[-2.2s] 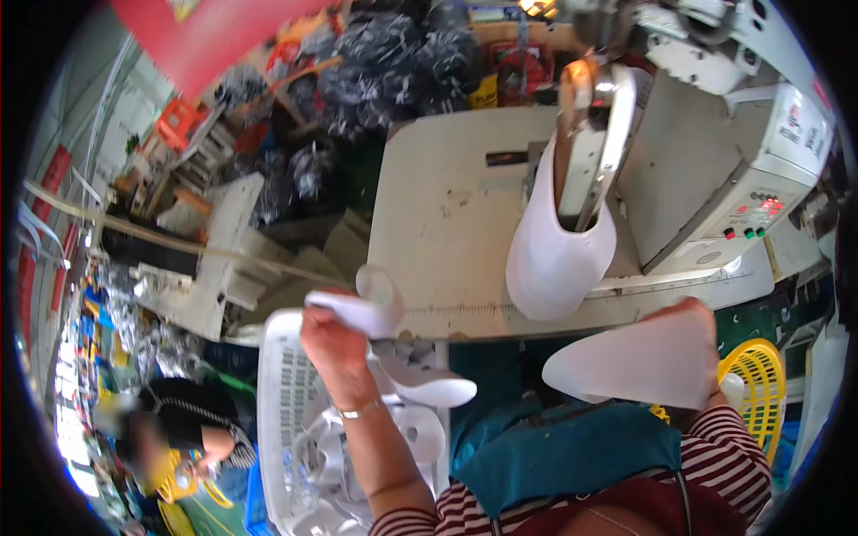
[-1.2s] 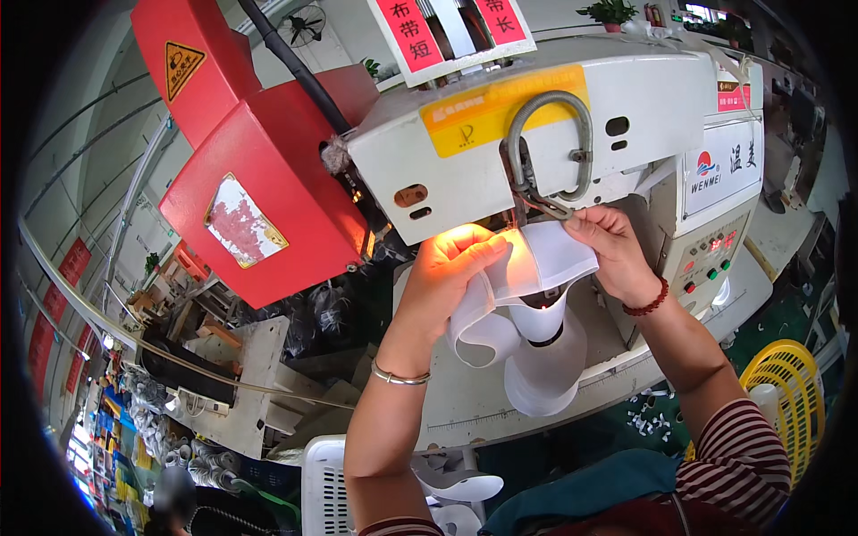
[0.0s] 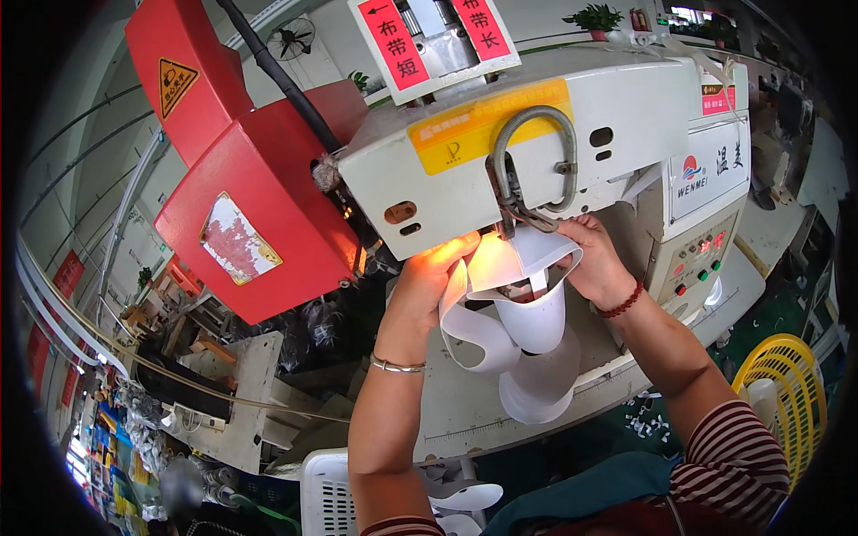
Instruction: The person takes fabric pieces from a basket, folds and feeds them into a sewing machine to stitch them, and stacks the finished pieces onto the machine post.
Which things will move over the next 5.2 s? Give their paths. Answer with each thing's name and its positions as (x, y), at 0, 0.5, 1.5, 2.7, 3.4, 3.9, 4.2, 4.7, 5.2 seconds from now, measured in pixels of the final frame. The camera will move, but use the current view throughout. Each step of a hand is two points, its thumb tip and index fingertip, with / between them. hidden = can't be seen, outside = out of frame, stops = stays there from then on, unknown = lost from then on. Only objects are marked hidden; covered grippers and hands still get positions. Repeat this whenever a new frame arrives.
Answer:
white fabric shoe upper: (528, 284) (530, 302) (543, 333) (537, 386) stops
white fabric shoe upper: (475, 332) (482, 343) (497, 372) (549, 390) (539, 349) (555, 331) (535, 377) (539, 323) (522, 288)
left hand: (469, 236)/(484, 236) (467, 240)/(482, 250) (501, 295)/(510, 276) (535, 379)/(531, 334) (482, 336)/(492, 332) (510, 391)/(508, 372) (532, 379)/(542, 356) (489, 314)/(500, 309) (470, 264)/(478, 271)
right hand: (554, 219)/(551, 224) (549, 220)/(544, 229) (552, 275)/(541, 269) (550, 366)/(533, 361) (560, 304)/(547, 316) (567, 293)/(557, 308) (582, 349)/(566, 341) (578, 276)/(568, 286) (555, 239)/(546, 243)

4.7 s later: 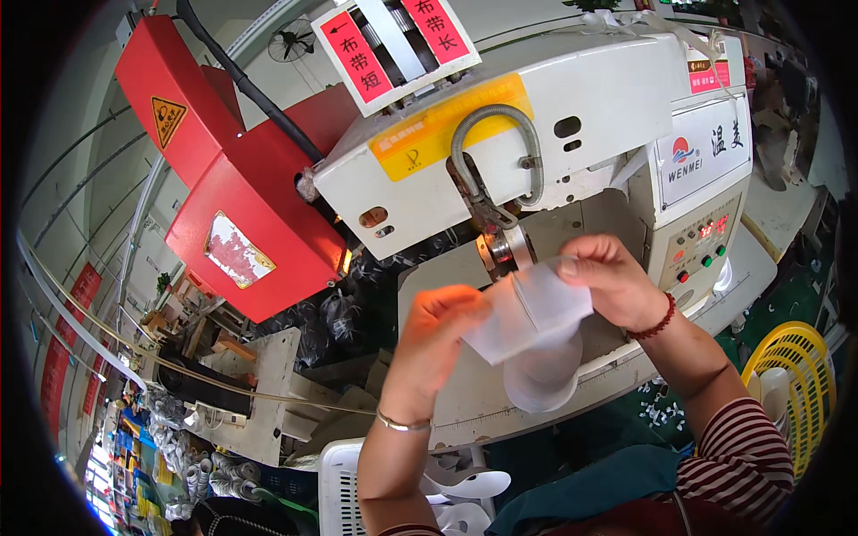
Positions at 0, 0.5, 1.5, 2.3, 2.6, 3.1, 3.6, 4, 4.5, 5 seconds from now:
white fabric shoe upper: (528, 312) (513, 279) (516, 275) (517, 279) (523, 295) (539, 316) (557, 315) (543, 342) stops
white fabric shoe upper: hidden hidden hidden hidden hidden hidden hidden hidden (467, 495) (440, 489)
left hand: (478, 305)/(491, 300) (461, 257)/(470, 262) (454, 237)/(467, 241) (454, 233)/(469, 241) (458, 239)/(473, 245) (476, 258)/(497, 254) (497, 267)/(498, 261) (483, 394)/(477, 381) (444, 489)/(440, 480) (454, 510)/(456, 501)
right hand: (566, 265)/(557, 276) (544, 229)/(537, 233) (540, 212)/(533, 218) (540, 210)/(531, 219) (539, 211)/(530, 221) (545, 228)/(537, 244) (564, 248)/(552, 251) (586, 280)/(582, 277) (499, 483)/(483, 478) (471, 488)/(462, 481)

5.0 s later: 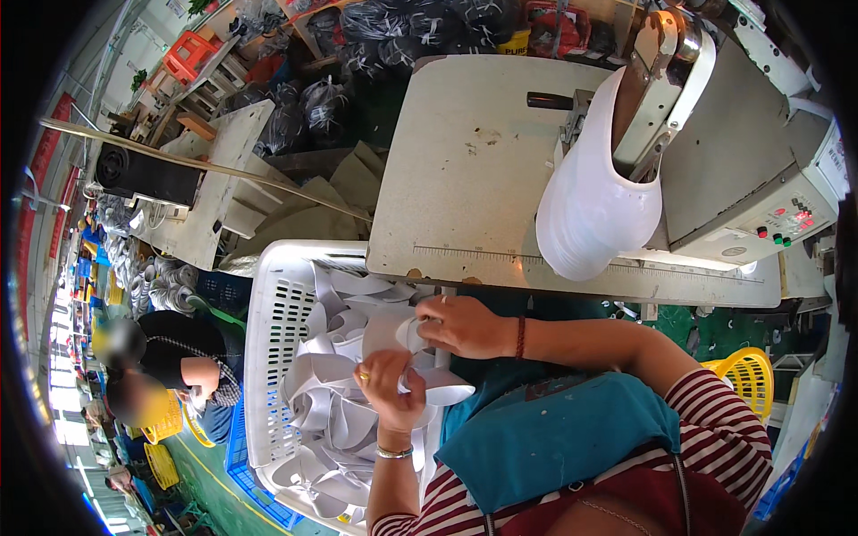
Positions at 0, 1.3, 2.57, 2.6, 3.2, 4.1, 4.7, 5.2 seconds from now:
white fabric shoe upper: (397, 335) (452, 372) (449, 356) (448, 354) (434, 358) (431, 360) (434, 350) (454, 329)
left hand: (407, 369)/(413, 357) (353, 337)/(346, 337) (407, 343)/(412, 345) (411, 344)/(416, 348) (326, 339)/(361, 361) (346, 364)/(379, 382) (321, 349)/(341, 366) (337, 317)/(348, 331)
right hand: (434, 343)/(426, 332) (542, 373)/(527, 367) (502, 354)/(501, 346) (500, 352)/(500, 343) (508, 367)/(505, 358) (500, 348)/(493, 341) (515, 371)/(502, 367) (534, 341)/(525, 333)

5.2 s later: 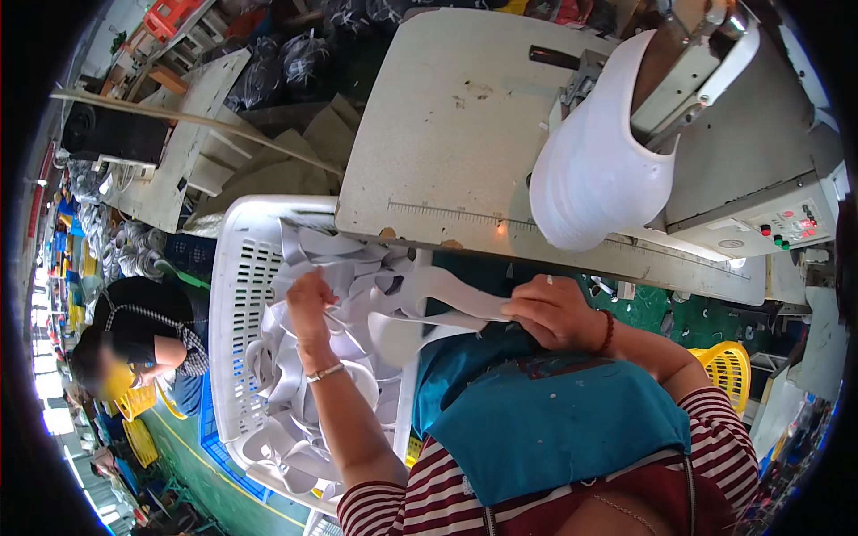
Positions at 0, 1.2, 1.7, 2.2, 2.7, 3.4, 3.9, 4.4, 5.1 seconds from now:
white fabric shoe upper: (436, 295) (565, 265) (608, 334) (692, 185) (692, 69) (670, 63) (670, 69) (654, 94) (626, 134)
white fabric shoe upper: (306, 279) (324, 245) (522, 331) (617, 203) (605, 43) (589, 56) (588, 57) (579, 74) (532, 121)
left hand: (308, 276)/(319, 291) (250, 217)/(257, 236) (614, 232)/(608, 253) (710, 115)/(692, 118) outside/(678, 6) outside outside outside (619, 16)/(626, 37)
right hand: (523, 314)/(514, 305) (656, 233)/(646, 216) (672, 280)/(661, 262) (741, 172)/(711, 155) (738, 62)/(727, 62) (730, 43)/(731, 52) (735, 44)/(730, 50) (724, 45)/(710, 38) (688, 56)/(662, 61)

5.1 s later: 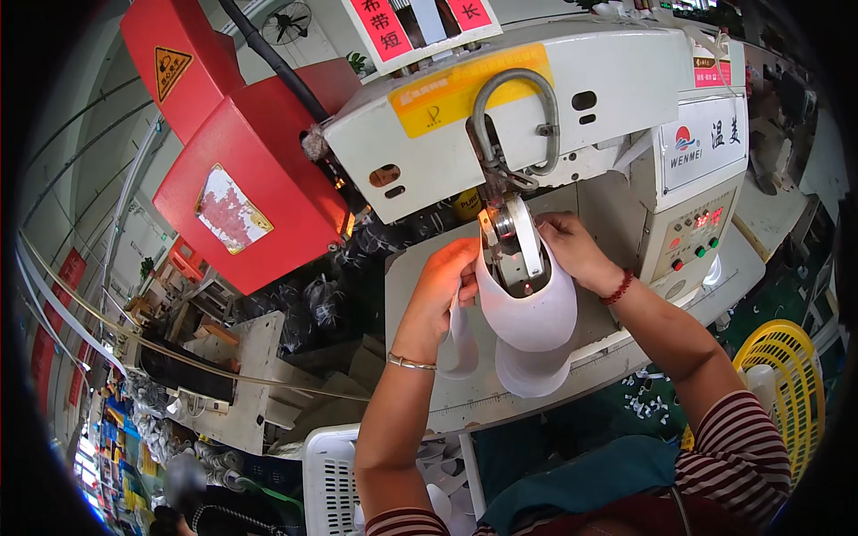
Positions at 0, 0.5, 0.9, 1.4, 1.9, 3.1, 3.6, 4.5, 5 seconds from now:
white fabric shoe upper: (528, 306) (532, 327) (536, 358) (536, 358) (536, 358) (536, 358) (536, 358) (536, 358) hidden
white fabric shoe upper: (459, 346) (464, 356) (478, 405) (519, 346) (519, 253) (516, 256) (519, 281) (543, 306) (535, 322)
left hand: (474, 244)/(488, 250) (469, 277)/(473, 272) (430, 314)/(444, 334) (450, 318)/(483, 319) (465, 214)/(475, 230) (458, 201)/(480, 213) (456, 210)/(478, 216) (498, 269)/(487, 251) (398, 504)/(384, 500)
right hand: (534, 218)/(527, 232) (549, 253)/(550, 249) (486, 403)/(491, 384) (540, 318)/(532, 317) (564, 208)/(557, 208) (555, 195)/(548, 201) (555, 201)/(546, 211) (566, 235)/(556, 227) (584, 366)/(574, 364)

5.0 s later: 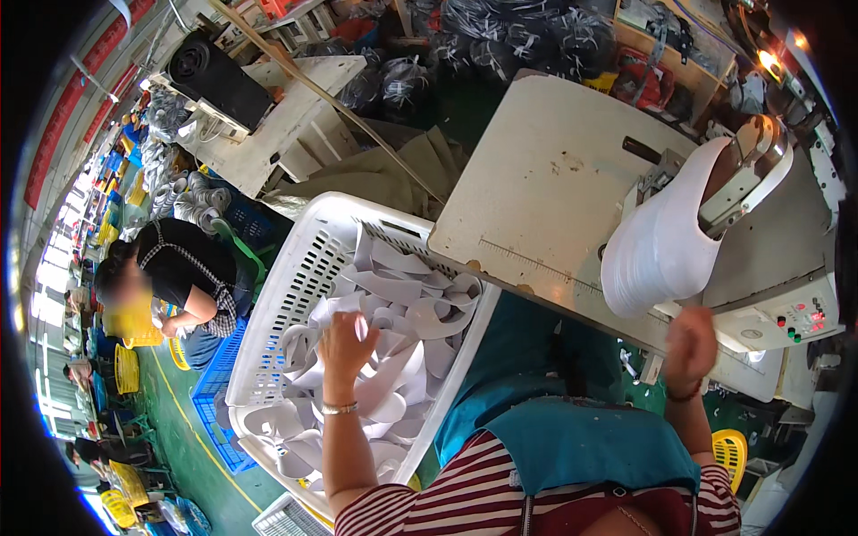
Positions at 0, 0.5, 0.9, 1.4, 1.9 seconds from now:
white fabric shoe upper: (383, 378) (396, 381) (401, 391) (434, 376) (421, 392)
left hand: (376, 327)/(363, 314) (405, 375)/(397, 363) (413, 349)/(402, 341) (422, 345)/(416, 356) (395, 331)/(390, 353)
right hand: (679, 324)/(678, 314) (440, 371)/(426, 357) (431, 375)/(427, 369) (469, 362)/(460, 353) (461, 375)/(442, 364)

